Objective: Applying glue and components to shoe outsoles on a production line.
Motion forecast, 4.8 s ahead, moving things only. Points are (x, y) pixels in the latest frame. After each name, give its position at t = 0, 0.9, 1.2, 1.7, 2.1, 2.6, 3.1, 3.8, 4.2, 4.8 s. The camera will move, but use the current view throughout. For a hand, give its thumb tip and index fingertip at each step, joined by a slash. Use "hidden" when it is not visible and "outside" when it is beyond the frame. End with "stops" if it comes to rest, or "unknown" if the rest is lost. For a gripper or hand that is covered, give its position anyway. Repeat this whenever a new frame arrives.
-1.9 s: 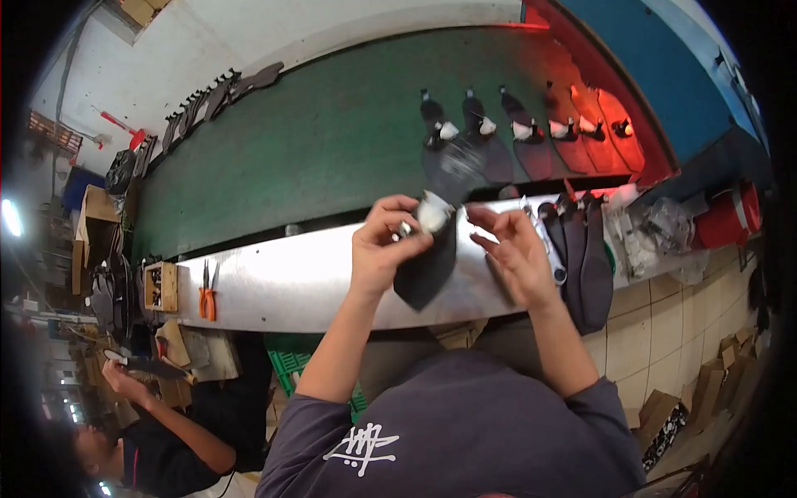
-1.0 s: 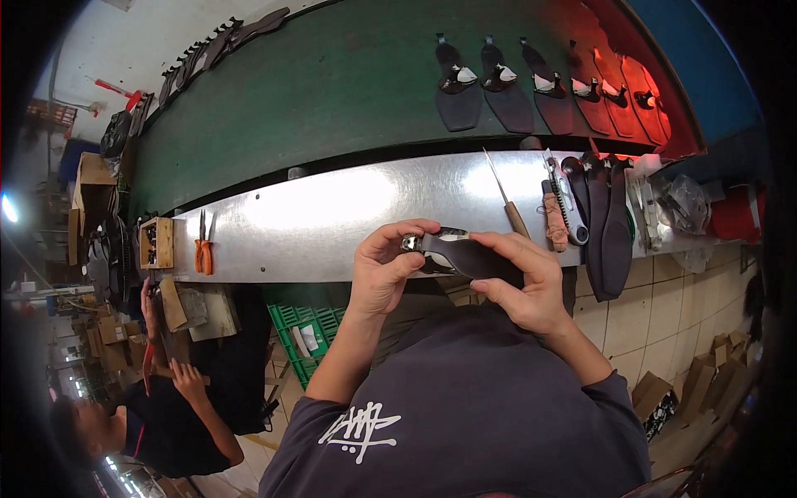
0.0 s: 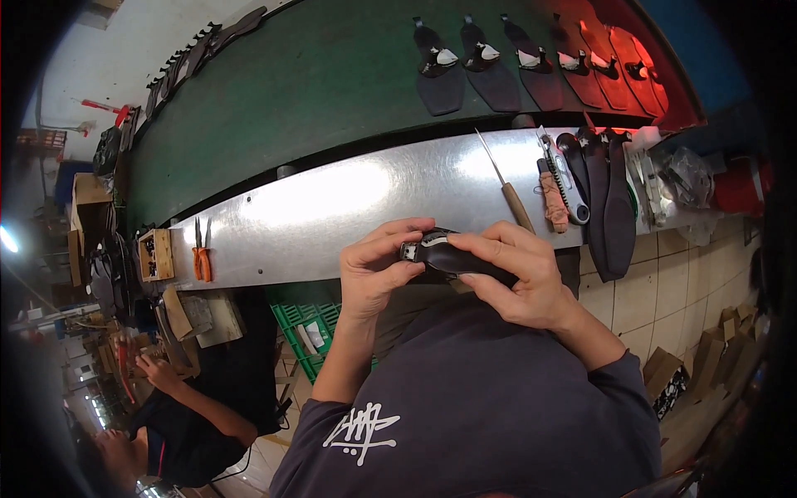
black shoe outsole with heel: (461, 258) (461, 266) (461, 266) (455, 273) (451, 271) (465, 263) (456, 250) (460, 263) (457, 256) (447, 263)
left hand: (419, 269)/(418, 235) (422, 275)/(423, 245) (422, 274)/(426, 242) (410, 282)/(421, 252) (414, 284)/(432, 257) (419, 267)/(434, 228) (422, 263)/(434, 226) (421, 258)/(432, 224) (414, 252)/(433, 217) (420, 247)/(439, 235)
right hand: (472, 276)/(458, 237) (474, 280)/(459, 241) (474, 281)/(460, 242) (471, 286)/(461, 250) (467, 288)/(455, 253) (467, 269)/(459, 249) (462, 278)/(454, 264) (461, 281)/(457, 266) (458, 287)/(453, 273) (461, 266)/(472, 258)

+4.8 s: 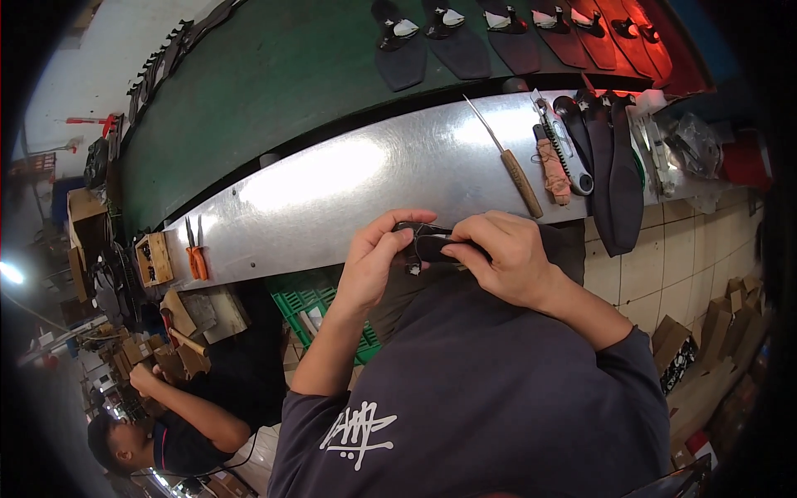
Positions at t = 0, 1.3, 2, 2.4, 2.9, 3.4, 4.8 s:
black shoe outsole with heel: (438, 247) (384, 159) (434, 158) (431, 164) (456, 192) (453, 168) (395, 148)
wooden-handled awl: (508, 158) (508, 158) (435, 255) (451, 230) (436, 256) (435, 245) (419, 312)
left hand: (408, 231)/(428, 215) (320, 223)/(329, 210) (382, 207)/(401, 209) (385, 211)/(403, 218) (331, 215)/(393, 220) (326, 205)/(380, 216) (349, 181)/(400, 193)
right hand: (453, 249)/(465, 240) (508, 140)/(508, 102) (446, 259)/(421, 218) (452, 238)/(433, 216) (438, 253)/(417, 230) (441, 249)/(436, 239) (431, 303)/(440, 300)

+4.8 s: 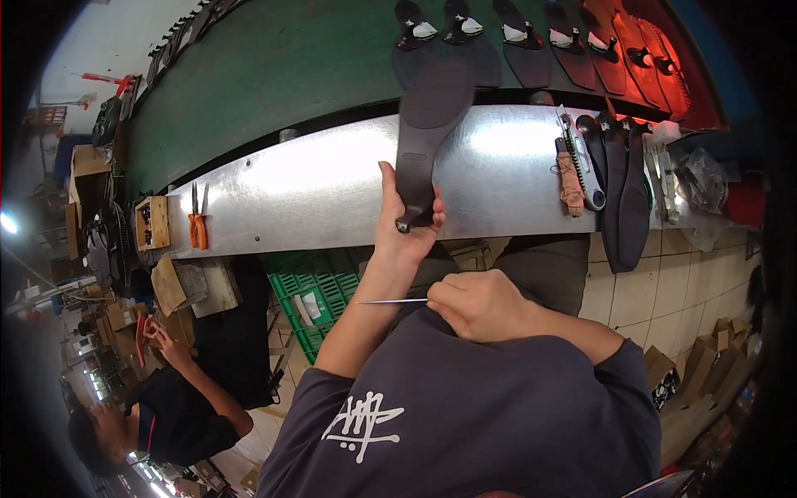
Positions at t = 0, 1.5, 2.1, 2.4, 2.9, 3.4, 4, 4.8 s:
black shoe outsole with heel: (423, 139) (376, 176) (374, 188) (377, 182) (364, 194) (382, 180) (381, 179) (240, 181)
wooden-handled awl: (431, 300) (493, 242) (480, 243) (481, 233) (476, 246) (485, 238) (488, 236) (522, 138)
left hand: (374, 165)/(422, 184) (424, 200)/(416, 165) (437, 220)/(416, 173) (436, 218)/(421, 177) (440, 221)/(414, 177) (436, 216)/(422, 181) (417, 210)/(415, 184) (345, 80)/(319, 65)
right hand: (442, 294)/(451, 291) (482, 223)/(473, 171) (470, 228)/(450, 195) (474, 221)/(451, 197) (466, 228)/(446, 198) (473, 220)/(451, 213) (477, 203)/(450, 194) (518, 153)/(519, 122)

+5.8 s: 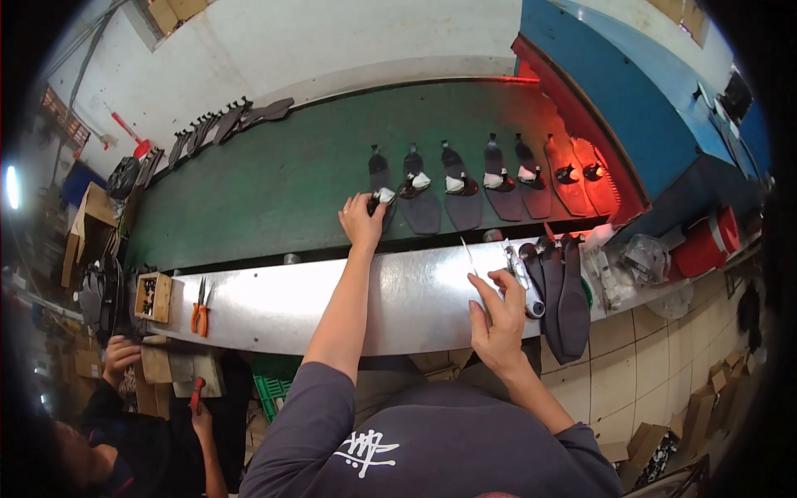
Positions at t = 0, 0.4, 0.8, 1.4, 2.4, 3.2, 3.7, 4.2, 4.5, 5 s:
black shoe outsole with heel: (381, 195) (368, 199) (450, 305) (425, 335) (427, 340) (427, 347) (427, 336) (427, 337) (427, 336) (422, 348)
left hand: (384, 205)/(372, 200) (372, 219)/(361, 220) (409, 342)/(406, 324) (390, 340)/(389, 316) (396, 349)/(394, 325) (394, 359)/(407, 336) (398, 344)/(409, 316) (402, 342)/(408, 316) (399, 339)/(406, 315) (398, 346)/(411, 327)
right hand: (478, 307)/(477, 280) (477, 307)/(471, 288) (464, 294)/(460, 279) (441, 360)/(437, 321) (442, 356)/(432, 324) (435, 362)/(427, 332) (433, 353)/(429, 344) (430, 363)/(429, 348) (428, 360)/(428, 348) (433, 355)/(435, 342)

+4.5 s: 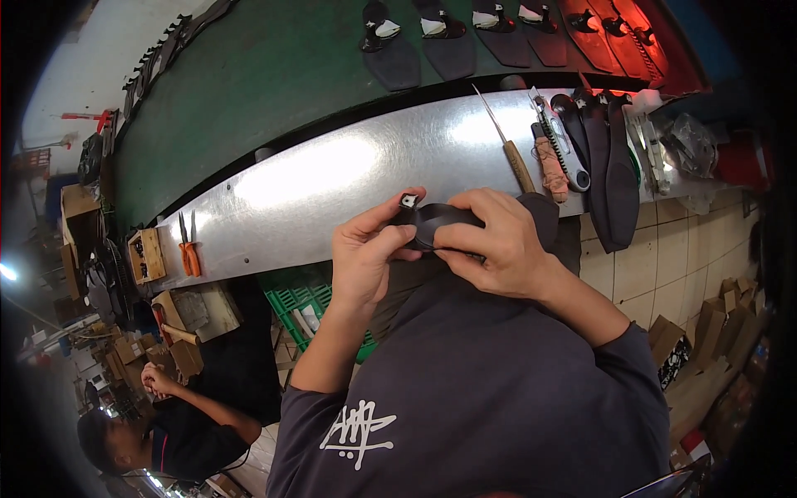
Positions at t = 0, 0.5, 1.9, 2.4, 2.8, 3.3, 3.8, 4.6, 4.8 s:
black shoe outsole with heel: (446, 224) (442, 244) (378, 164) (430, 158) (430, 177) (455, 171) (458, 152) (367, 136) (369, 142)
wooden-handled awl: (509, 147) (509, 147) (492, 148) (441, 235) (453, 225) (447, 240) (427, 253) stops
left hand: (408, 228)/(412, 193) (407, 239)/(422, 209) (345, 208)/(360, 198) (379, 200)/(391, 203) (375, 198)/(392, 203) (327, 216)/(391, 215) (299, 217)/(380, 215) (319, 186)/(388, 190) (319, 181)/(382, 186)
right hand: (450, 253)/(448, 239) (456, 249)/(458, 231) (492, 162)/(486, 133) (440, 240)/(422, 206) (452, 227)/(427, 217) (438, 235)/(416, 216) (433, 259)/(422, 255) (428, 254)/(432, 255) (427, 263)/(428, 261)

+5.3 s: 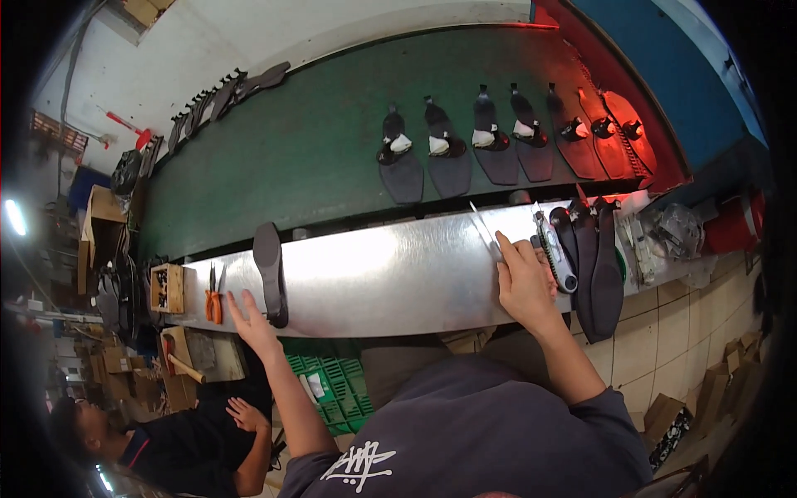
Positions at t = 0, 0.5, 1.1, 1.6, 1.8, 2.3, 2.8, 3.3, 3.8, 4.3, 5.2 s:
black shoe outsole with heel: (400, 159) (398, 151) (453, 233) (449, 317) (450, 324) (447, 324) (446, 329) (450, 331) (444, 333) (451, 328) (450, 323)
wooden-handled awl: (499, 254) (503, 236) (507, 243) (511, 250) stops
left hand: (245, 291)/(235, 287) (396, 154)/(383, 144) (420, 226)/(416, 202) (407, 309)/(406, 283) (409, 318)/(406, 289) (414, 324)/(411, 295) (414, 328)/(412, 300) (412, 334)/(419, 306) (408, 341)/(422, 312) (417, 336)/(433, 308) (420, 322)/(429, 286)
right hand: (501, 265)/(498, 237) (503, 263)/(497, 236) (512, 274)/(509, 232) (464, 341)/(477, 315) (466, 346)/(462, 295) (468, 342)/(459, 300) (469, 342)/(456, 302) (466, 344)/(454, 310) (461, 347)/(450, 319) (459, 342)/(447, 310) (452, 343)/(451, 331)

